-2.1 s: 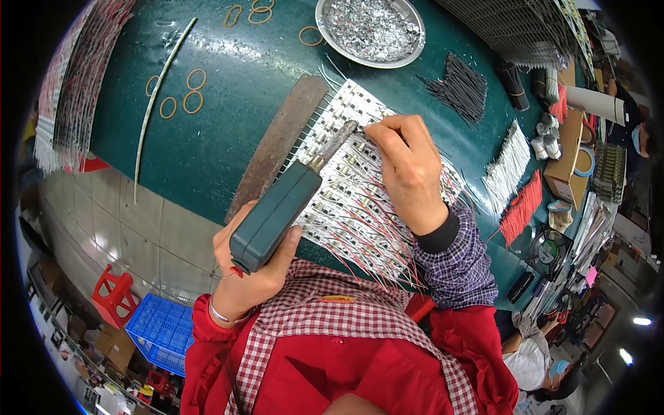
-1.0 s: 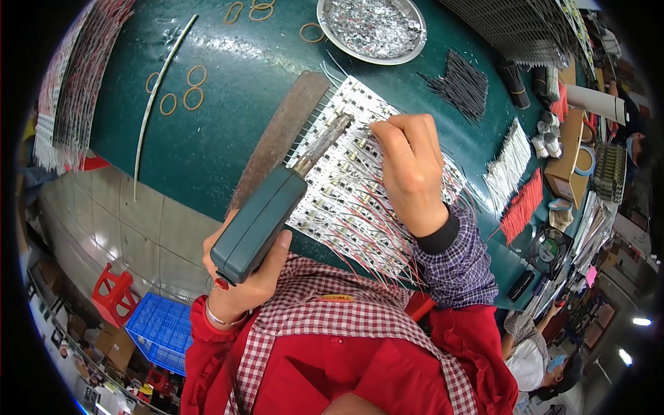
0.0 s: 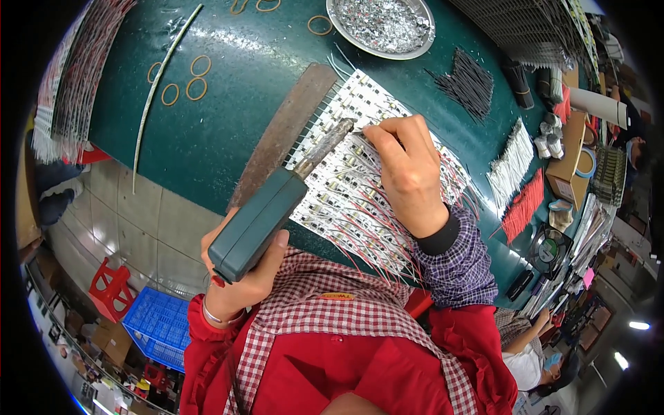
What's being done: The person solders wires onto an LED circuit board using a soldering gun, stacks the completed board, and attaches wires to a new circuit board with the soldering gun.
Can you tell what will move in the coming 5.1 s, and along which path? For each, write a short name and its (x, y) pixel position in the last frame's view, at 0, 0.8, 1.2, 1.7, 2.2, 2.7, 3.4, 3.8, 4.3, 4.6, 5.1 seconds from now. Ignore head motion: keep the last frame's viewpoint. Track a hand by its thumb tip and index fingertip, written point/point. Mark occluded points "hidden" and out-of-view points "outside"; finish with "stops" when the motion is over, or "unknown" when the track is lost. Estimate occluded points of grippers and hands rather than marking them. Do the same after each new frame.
dark green soldering gun: (266, 217) (270, 226) (273, 224) (264, 230) (274, 224) (264, 227) (261, 237) (267, 236) (256, 242) (253, 247) (260, 245)
left hand: (281, 235)/(277, 222) (278, 246)/(274, 225) (281, 246)/(277, 230) (277, 248)/(271, 230) (285, 243)/(280, 230) (280, 246)/(273, 231) (276, 254)/(270, 240) (277, 252)/(272, 235) (274, 257)/(267, 242) (272, 260)/(264, 246) (272, 262)/(265, 245)
right hand: (382, 151)/(374, 131) (378, 158)/(368, 144) (380, 160)/(367, 143) (381, 159)/(368, 143) (380, 159)/(367, 144) (379, 159)/(369, 145) (377, 166)/(363, 155) (377, 168)/(362, 153) (379, 169)/(363, 153) (380, 161)/(372, 153) (362, 174)/(354, 167)

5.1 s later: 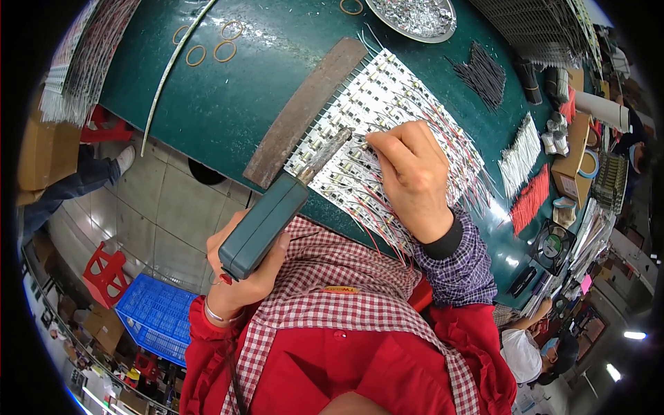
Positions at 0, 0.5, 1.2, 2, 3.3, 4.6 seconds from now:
dark green soldering gun: (271, 218) (275, 219) (261, 230) (260, 234) (240, 217) (248, 230)
left hand: (281, 237)/(276, 217) (284, 239)/(280, 221) (277, 245)/(270, 229) (276, 250)/(271, 235) (263, 238)/(255, 213) (271, 249)/(263, 236)
right hand: (382, 150)/(376, 140) (385, 153)/(377, 140) (380, 157)/(373, 147) (377, 159)/(370, 150) (483, 86)/(487, 85) (372, 163)/(371, 156)

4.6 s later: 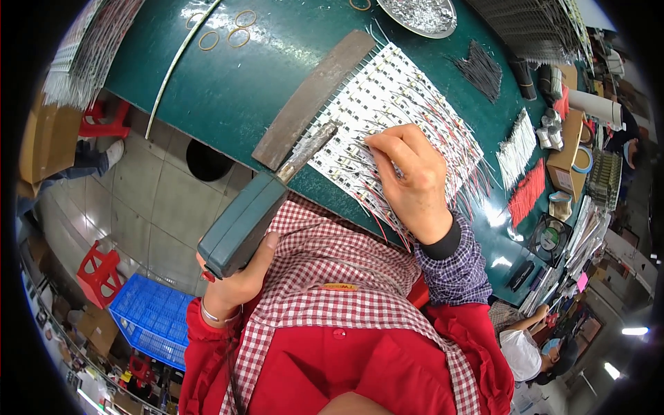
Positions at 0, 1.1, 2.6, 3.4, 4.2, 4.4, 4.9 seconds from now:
dark green soldering gun: (250, 217) (256, 228) (269, 225) (244, 212) (247, 214) (251, 218) (251, 221)
left hand: (273, 236)/(265, 223) (273, 245)/(268, 229) (281, 244)/(277, 232) (264, 232)/(258, 208) (268, 235)/(264, 213) (269, 239)/(260, 214) (272, 240)/(265, 228)
right hand: (376, 151)/(375, 142) (376, 155)/(371, 147) (373, 158)/(363, 149) (474, 88)/(475, 86) (438, 110)/(438, 102) (366, 152)/(366, 147) (368, 154)/(367, 149)

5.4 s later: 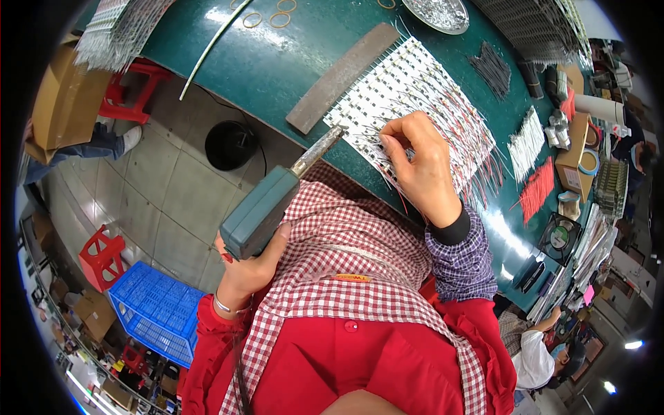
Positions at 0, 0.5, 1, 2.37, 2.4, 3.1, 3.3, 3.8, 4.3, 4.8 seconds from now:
dark green soldering gun: (266, 205) (274, 207) (267, 209) (321, 175) (319, 174) (308, 161) (296, 159) (259, 156) (250, 135) (251, 143)
left hand: (285, 228)/(279, 213) (291, 227)/(284, 214) (286, 234)/(279, 213) (320, 205)/(310, 184) (323, 203)/(312, 181) (319, 189)/(311, 173) (306, 187)/(298, 172) (276, 179)/(269, 154) (276, 161)/(271, 135) (276, 164)/(270, 134)
right hand: (387, 140)/(390, 134) (387, 141)/(390, 135) (387, 140)/(390, 135) (518, 148)/(520, 147) (519, 148)/(520, 147) (531, 148)/(532, 147) (541, 150)/(541, 147) (489, 104)/(489, 104) (518, 139)/(520, 132) (487, 113)/(485, 110)

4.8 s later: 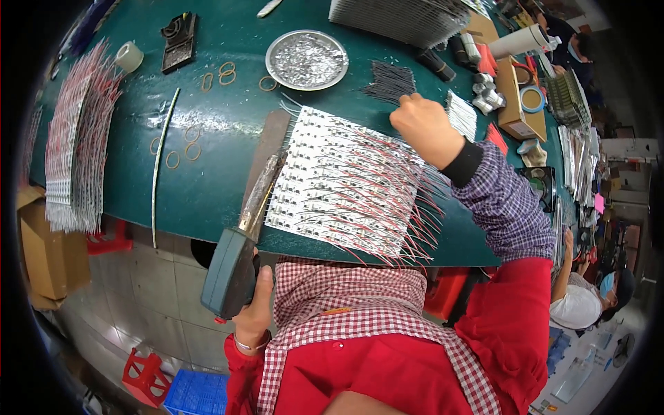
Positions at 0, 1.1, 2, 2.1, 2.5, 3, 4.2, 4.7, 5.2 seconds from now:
dark green soldering gun: (233, 264) (277, 180) (267, 190) (266, 194) (270, 199) (275, 195) (268, 213) (271, 210) (257, 220)
small bunch of white wires: hidden (333, 126) (332, 126) (332, 126) (328, 136) hidden (324, 144) stops
left hand: (260, 269)/(243, 250) (295, 213)/(292, 202) (289, 222)/(286, 205) (285, 225)/(283, 207) (289, 223)/(284, 213) (288, 218)/(281, 208) (284, 235)/(276, 228) (282, 232)/(276, 222) (281, 239)/(274, 232)
right hand: (410, 127)/(406, 124) (356, 134)/(338, 119) (352, 134)/(339, 120) (354, 133)/(340, 118) (351, 146)/(336, 130) unknown

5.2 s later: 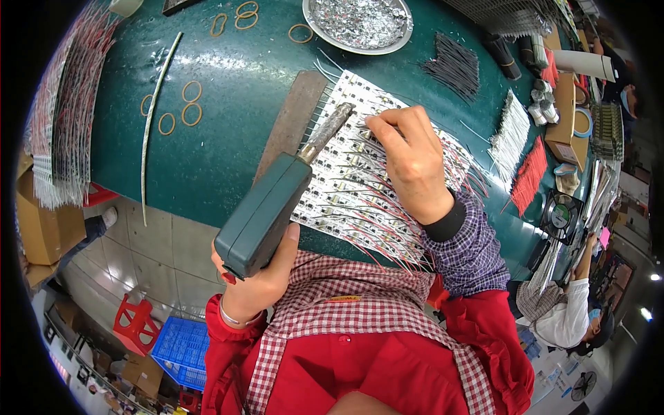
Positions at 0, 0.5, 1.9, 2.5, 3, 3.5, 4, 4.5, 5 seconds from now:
dark green soldering gun: (269, 207) (273, 215) (266, 226) (274, 228) (264, 233) (260, 239) (271, 240) stops
small bunch of white wires: (363, 126) (360, 136) (354, 145) (353, 147) (352, 146) (349, 156) stops
left hand: (295, 234)/(288, 224) (293, 238)/(289, 231) (285, 248)/(282, 242) (289, 250)/(282, 238) (284, 256)/(278, 246) (284, 259)/(278, 251) stops
right hand: (385, 140)/(374, 122) (383, 153)/(374, 134) (377, 165)/(368, 145) (375, 165)/(365, 145) (376, 163)/(365, 145) (373, 174)/(362, 155) stops

